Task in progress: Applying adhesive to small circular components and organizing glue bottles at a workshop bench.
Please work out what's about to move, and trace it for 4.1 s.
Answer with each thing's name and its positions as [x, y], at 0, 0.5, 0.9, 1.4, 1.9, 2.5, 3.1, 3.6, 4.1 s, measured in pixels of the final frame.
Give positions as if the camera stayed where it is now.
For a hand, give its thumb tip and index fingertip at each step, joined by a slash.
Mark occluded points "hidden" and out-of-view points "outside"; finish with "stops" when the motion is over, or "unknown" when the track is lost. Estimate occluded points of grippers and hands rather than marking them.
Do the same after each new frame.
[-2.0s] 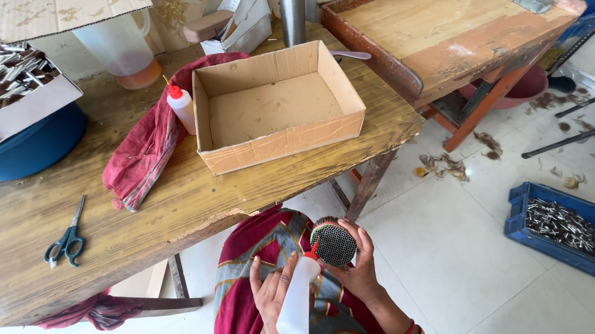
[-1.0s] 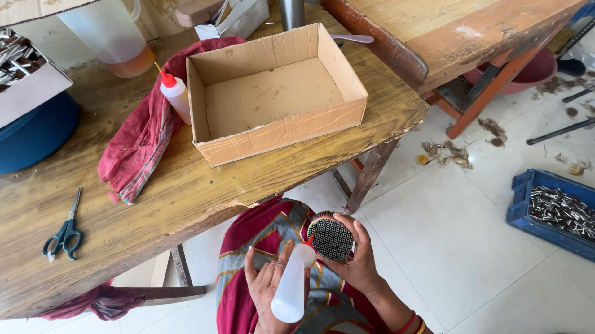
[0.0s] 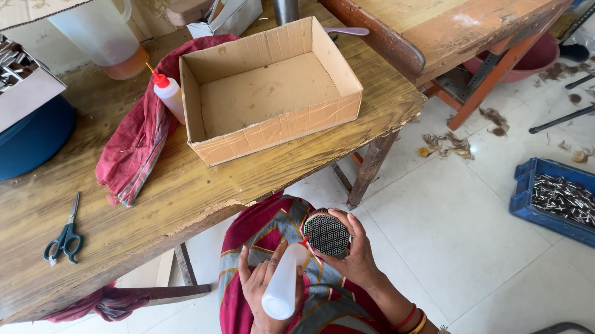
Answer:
white glue bottle with red nozzle: [284, 282] [289, 284] [290, 287] [293, 289] [296, 292] [306, 290] [278, 281] [292, 285] [302, 284]
round banded bundle of metal brush ferrules: [326, 233] [328, 234] [326, 234] [326, 235] [325, 234] [324, 234] [348, 218] [338, 226] [330, 231]
left hand: [295, 263]/[286, 250] [300, 265]/[286, 243] [300, 265]/[284, 242] [302, 266]/[285, 243] [307, 269]/[290, 245] [313, 271]/[298, 246] [292, 273]/[288, 252] [309, 271]/[299, 250] [312, 262]/[294, 239]
right hand: [316, 252]/[349, 213] [317, 253]/[350, 215] [315, 254]/[350, 215] [316, 254]/[349, 216] [316, 253]/[349, 213] [314, 255]/[349, 212] [331, 237]/[381, 203] [324, 246]/[368, 211] [319, 248]/[355, 215]

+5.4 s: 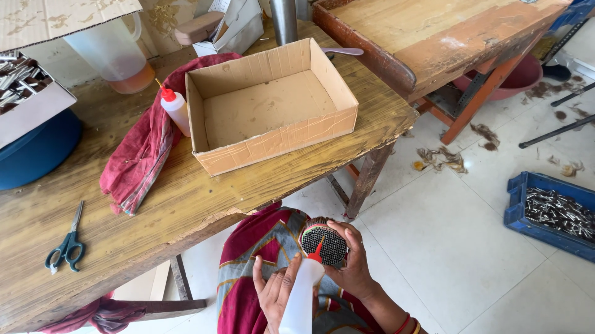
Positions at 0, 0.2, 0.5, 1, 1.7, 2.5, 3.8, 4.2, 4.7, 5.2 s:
round banded bundle of metal brush ferrules: [324, 243] [322, 245] [322, 245] [321, 245] [318, 247] [337, 231] [333, 237] stops
right hand: [316, 259]/[346, 230] [313, 264]/[342, 233] [315, 263]/[340, 234] [308, 265]/[335, 234] [308, 264]/[332, 234] [321, 252]/[365, 213] [318, 256]/[358, 222] stops

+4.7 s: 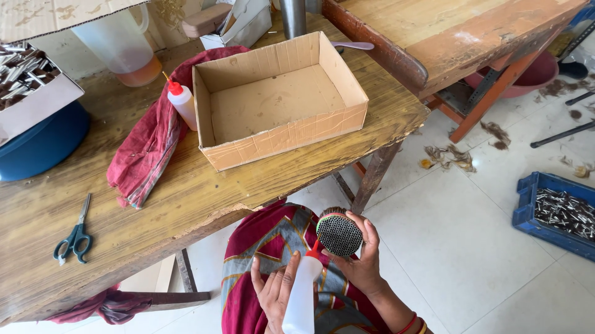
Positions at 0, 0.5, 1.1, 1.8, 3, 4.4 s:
white glue bottle with red nozzle: [301, 296] [303, 298] [304, 295] [316, 301] [324, 301] [278, 289]
round banded bundle of metal brush ferrules: [339, 233] [340, 234] [339, 234] [341, 230] [333, 235] [349, 224]
left hand: [311, 276]/[293, 251] [310, 275]/[293, 251] [310, 274]/[293, 251] [326, 283]/[309, 255] [330, 284]/[319, 256] [295, 284]/[295, 262]
right hand: [324, 253]/[366, 221] [324, 253]/[366, 221] [323, 254]/[366, 221] [327, 251]/[369, 214] [321, 253]/[357, 221] [332, 243]/[382, 210]

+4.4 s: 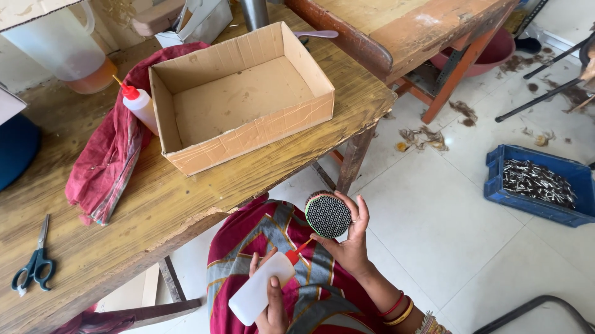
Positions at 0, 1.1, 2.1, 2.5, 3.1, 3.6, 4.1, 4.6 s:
white glue bottle with red nozzle: [262, 288] [301, 298] [302, 292] [270, 286] [283, 288] [294, 285] stops
round banded bundle of metal brush ferrules: [327, 214] [322, 219] [324, 217] [325, 215] [316, 221] [312, 224] stops
left hand: [278, 281]/[278, 259] [313, 278]/[295, 255] [313, 275]/[293, 250] [287, 275]/[283, 254] [296, 270]/[288, 255] [304, 264]/[285, 241] [306, 267]/[285, 243] [304, 268]/[290, 247]
right hand: [312, 235]/[358, 196] [308, 238]/[349, 204] [308, 236]/[352, 201] [309, 235]/[349, 196] [305, 242]/[326, 204] [303, 243]/[320, 209] [301, 244]/[321, 211] [300, 247]/[326, 206]

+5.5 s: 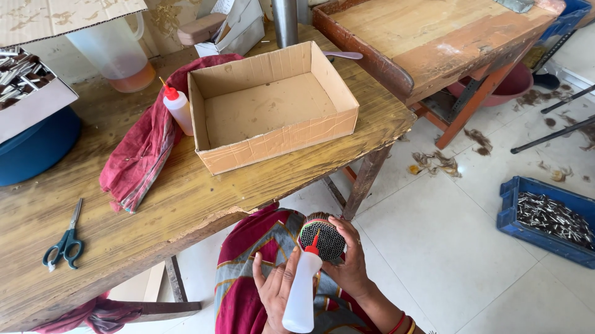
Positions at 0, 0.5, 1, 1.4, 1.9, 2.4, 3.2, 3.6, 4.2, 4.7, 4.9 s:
white glue bottle with red nozzle: [302, 291] [270, 284] [258, 273] [266, 272] [281, 285] [297, 292] [304, 296] [305, 298] [307, 300] [304, 302] [285, 293]
round banded bundle of metal brush ferrules: [322, 238] [334, 230] [347, 222] [351, 217] [348, 220] [338, 226] [338, 226] [337, 226] [336, 225] stops
left hand: [310, 270]/[293, 248] [286, 275]/[285, 256] [264, 265]/[274, 254] [271, 265]/[281, 255] [294, 274]/[287, 254] [308, 273]/[291, 250] [314, 277]/[299, 255] [316, 280]/[300, 257] [319, 281]/[302, 258] [316, 282]/[301, 259] [303, 286]/[298, 266]
right hand: [310, 260]/[337, 226] [319, 250]/[354, 215] [330, 238]/[365, 207] [332, 233]/[367, 203] [329, 236]/[364, 205] [322, 243]/[352, 212] [322, 243]/[351, 211] [322, 242]/[352, 211] [321, 242]/[350, 211] [321, 241]/[352, 211] [322, 241]/[360, 209]

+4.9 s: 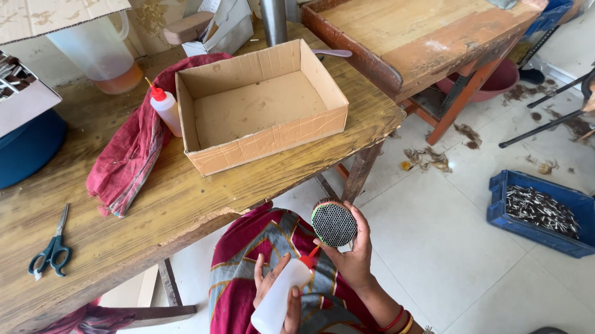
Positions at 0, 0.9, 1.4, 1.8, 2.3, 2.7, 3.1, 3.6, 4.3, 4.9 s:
white glue bottle with red nozzle: [281, 296] [289, 293] [289, 293] [289, 298] [298, 295] [299, 297] [300, 299] [302, 300] [301, 303] [295, 304]
round banded bundle of metal brush ferrules: [334, 223] [323, 235] [321, 236] [320, 234] [315, 237] [314, 239] [313, 238] [313, 238] [313, 238] [321, 233]
left hand: [298, 288]/[293, 268] [300, 273]/[279, 250] [297, 270]/[278, 250] [304, 279]/[282, 254] [307, 274]/[288, 252] [309, 277]/[293, 257] [311, 280]/[293, 257] [313, 281]/[294, 257] [312, 282]/[300, 263] [310, 286]/[292, 262]
right hand: [317, 242]/[354, 209] [310, 253]/[335, 220] [308, 255]/[332, 221] [307, 254]/[331, 219] [304, 257]/[324, 225] [303, 257]/[323, 225] [302, 257]/[323, 224] [302, 257]/[322, 224] [302, 257]/[323, 224] [307, 255]/[334, 216]

